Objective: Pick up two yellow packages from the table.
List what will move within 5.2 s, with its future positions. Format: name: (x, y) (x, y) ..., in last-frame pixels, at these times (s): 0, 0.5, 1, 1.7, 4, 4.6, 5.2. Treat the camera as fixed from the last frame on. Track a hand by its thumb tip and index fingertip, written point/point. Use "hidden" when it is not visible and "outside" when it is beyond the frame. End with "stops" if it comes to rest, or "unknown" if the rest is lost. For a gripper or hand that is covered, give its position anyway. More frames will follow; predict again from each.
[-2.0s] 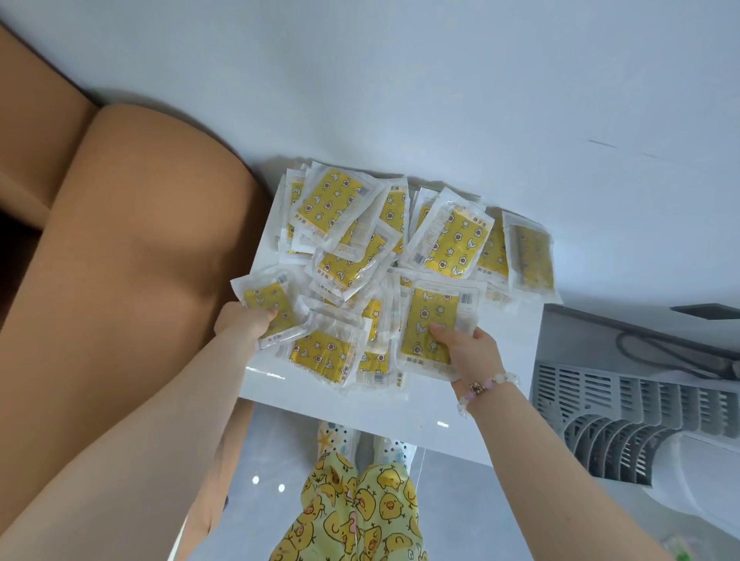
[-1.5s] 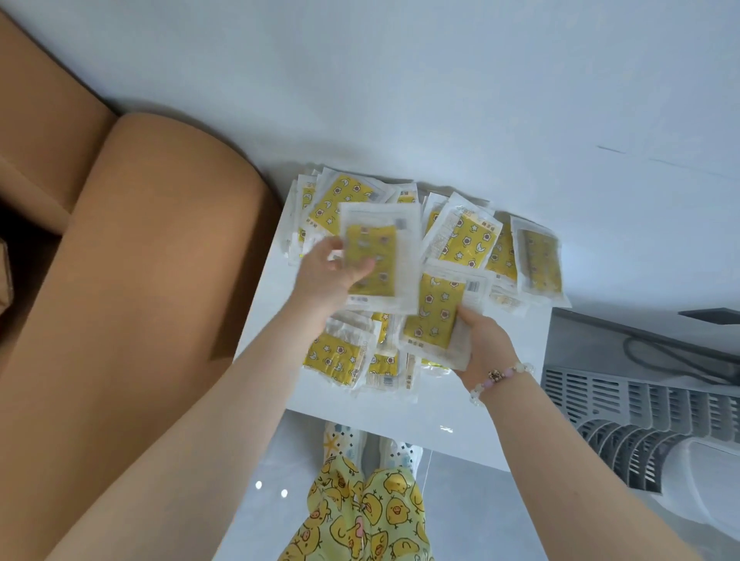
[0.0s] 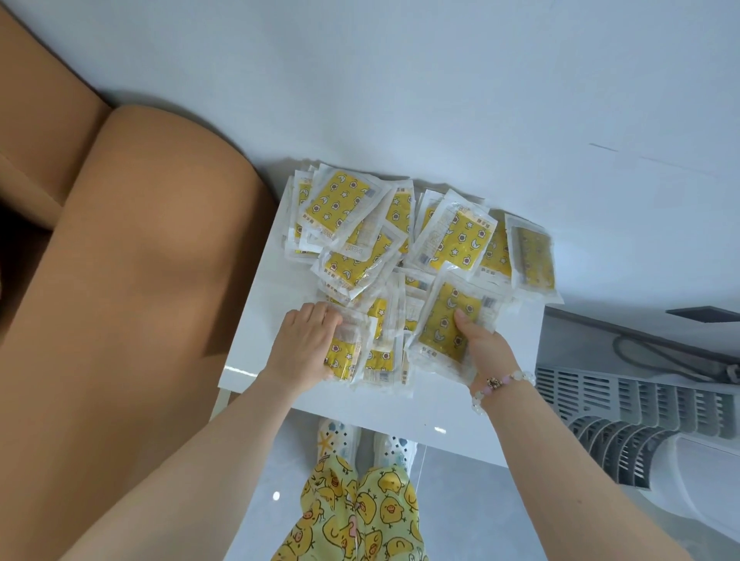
stack of yellow packages: (452, 320) (455, 325) (465, 326) (466, 327) (467, 337) hidden hidden
yellow patterned package: (336, 350) (358, 306) (430, 289) (426, 343) hidden hidden hidden
yellow patterned packages: hidden hidden hidden (348, 336) (297, 280) (480, 316) (488, 326)
left hand: (321, 399)/(324, 338) (376, 297)/(359, 301) (433, 283)/(423, 255) (430, 322)/(463, 322) (304, 285)/(296, 286) (476, 332)/(462, 316) (481, 344)/(467, 296)
right hand: (448, 306)/(451, 315) (451, 314)/(445, 316) (466, 316)/(451, 311) (461, 326)/(446, 329) (463, 317)/(458, 322) unknown

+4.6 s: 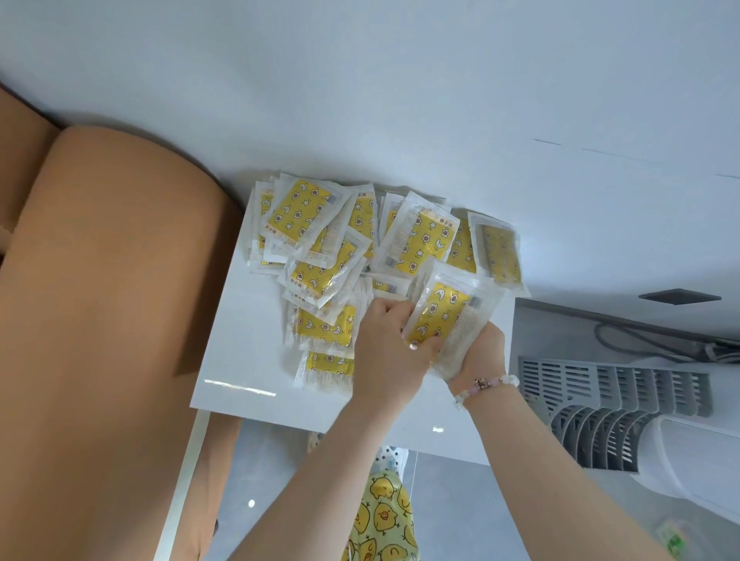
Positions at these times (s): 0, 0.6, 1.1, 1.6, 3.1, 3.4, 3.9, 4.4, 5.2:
stack of yellow packages: hidden hidden (492, 337) (638, 273) hidden hidden hidden hidden hidden
yellow patterned packages: (442, 316) (450, 325) (447, 333) (525, 255) hidden hidden hidden hidden hidden
left hand: (440, 332)/(426, 317) (446, 344)/(429, 297) (452, 349)/(449, 336) (537, 283)/(537, 253) unknown

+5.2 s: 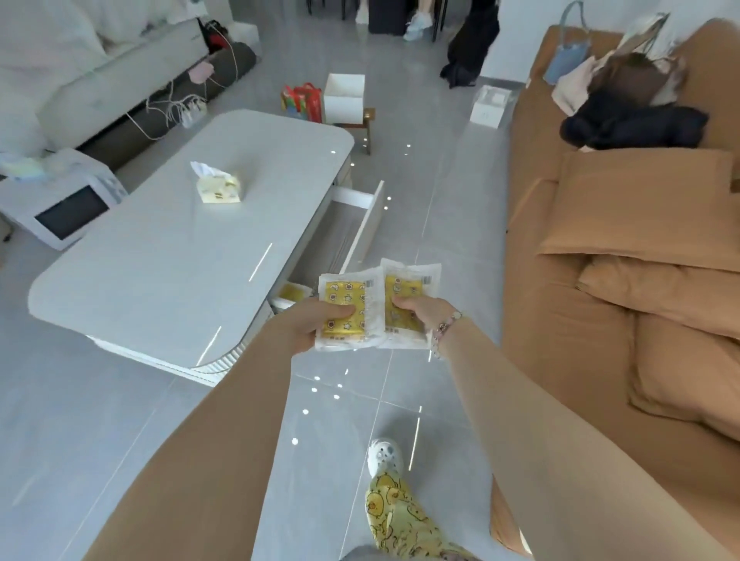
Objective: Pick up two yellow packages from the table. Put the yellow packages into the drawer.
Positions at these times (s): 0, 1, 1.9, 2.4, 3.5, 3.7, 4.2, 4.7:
stack of yellow packages: (407, 303) (406, 178) (365, 166) (333, 212) (314, 249) stops
yellow patterned packages: (346, 309) (371, 155) (336, 145) (321, 211) (313, 259) stops
left hand: (357, 313)/(361, 304) (375, 174)/(377, 177) (344, 161)/(342, 166) (327, 220)/(324, 225) (308, 265)/(292, 265) (309, 267)/(289, 266) (312, 264)/(290, 261) (313, 279)/(304, 263)
right hand: (384, 295)/(401, 308) (393, 166)/(406, 187) (358, 163)/(364, 175) (330, 217)/(336, 221) (310, 252)/(314, 249) (311, 252)/(314, 249) (308, 251)/(310, 247) (307, 252)/(307, 250)

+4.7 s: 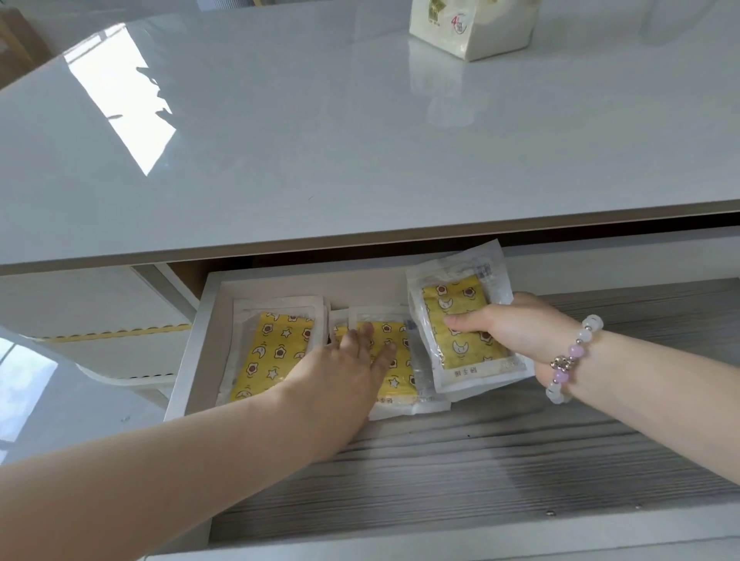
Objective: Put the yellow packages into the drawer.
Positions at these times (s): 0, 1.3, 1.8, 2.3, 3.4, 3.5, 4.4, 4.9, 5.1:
stack of yellow packages: (467, 323) (376, 328) (272, 340) (274, 347) (234, 358) hidden hidden hidden hidden
yellow patterned packages: (383, 362) (341, 394) (341, 394) (302, 347) (199, 347) (183, 356) (176, 345) (169, 289) hidden
left hand: (365, 392)/(401, 329) (366, 409)/(354, 317) (238, 388)/(268, 374) (285, 379)/(297, 357) (258, 400)/(260, 316) (237, 426)/(241, 300) (283, 379)/(273, 343) (258, 366)/(251, 331) (62, 257)/(92, 244)
right hand: (438, 314)/(465, 312) (354, 326)/(372, 332) (301, 330)/(314, 332) (325, 373)/(348, 336) (320, 339)/(319, 347) (299, 350)/(306, 360) (265, 415)/(266, 367) (250, 393)/(269, 338) (232, 84)/(256, 107)

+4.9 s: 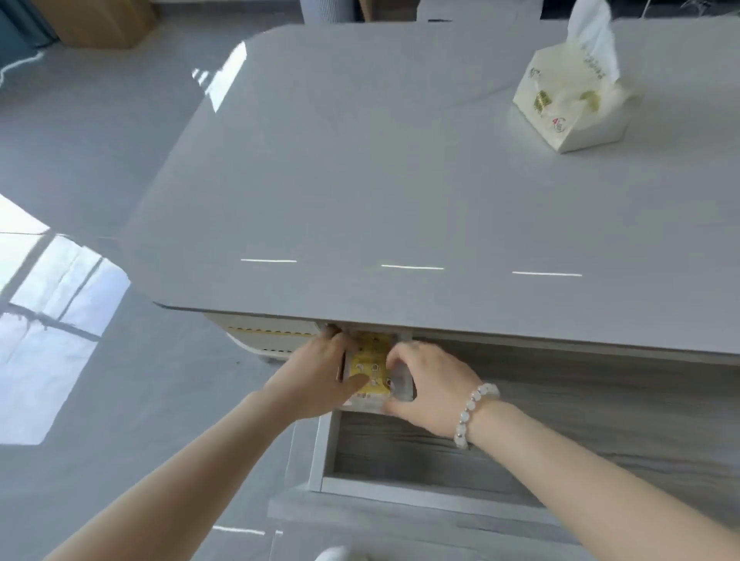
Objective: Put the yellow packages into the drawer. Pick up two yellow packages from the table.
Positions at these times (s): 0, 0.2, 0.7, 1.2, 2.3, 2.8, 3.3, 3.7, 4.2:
yellow patterned packages: (370, 364) (347, 337) (347, 337) hidden hidden hidden hidden hidden hidden
left hand: (370, 374)/(360, 343) (315, 337)/(303, 307) unknown
right hand: (373, 398)/(379, 357) (435, 275)/(433, 264) unknown

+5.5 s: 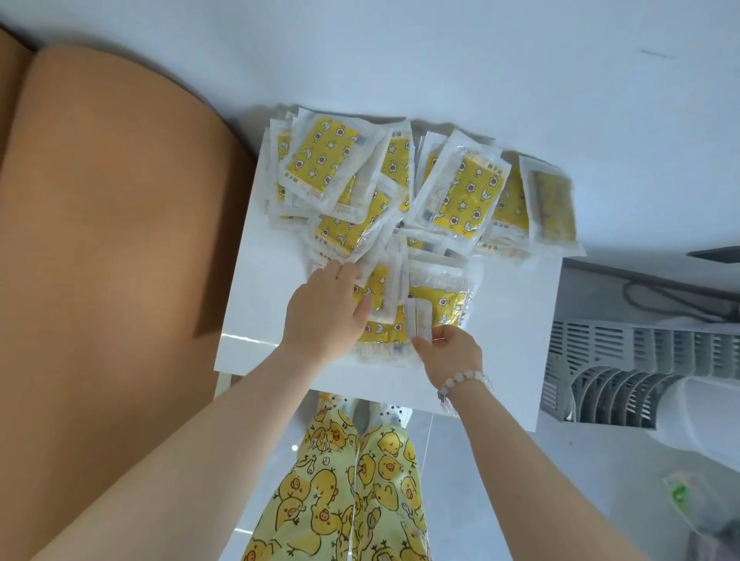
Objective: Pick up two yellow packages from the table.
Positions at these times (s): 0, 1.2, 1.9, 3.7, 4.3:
yellow patterned package: (361, 288) (339, 318) (425, 300) (465, 310) (466, 318)
yellow patterned package: hidden hidden hidden (391, 265) (448, 298)
left hand: (369, 285)/(357, 265) (351, 329)/(332, 316) (421, 313)/(417, 278) (390, 274)/(367, 273) (451, 300)/(420, 304)
right hand: (413, 332)/(418, 338) (449, 316)/(438, 314) (465, 241)/(404, 257) (459, 291)/(461, 295) (457, 280)/(435, 288)

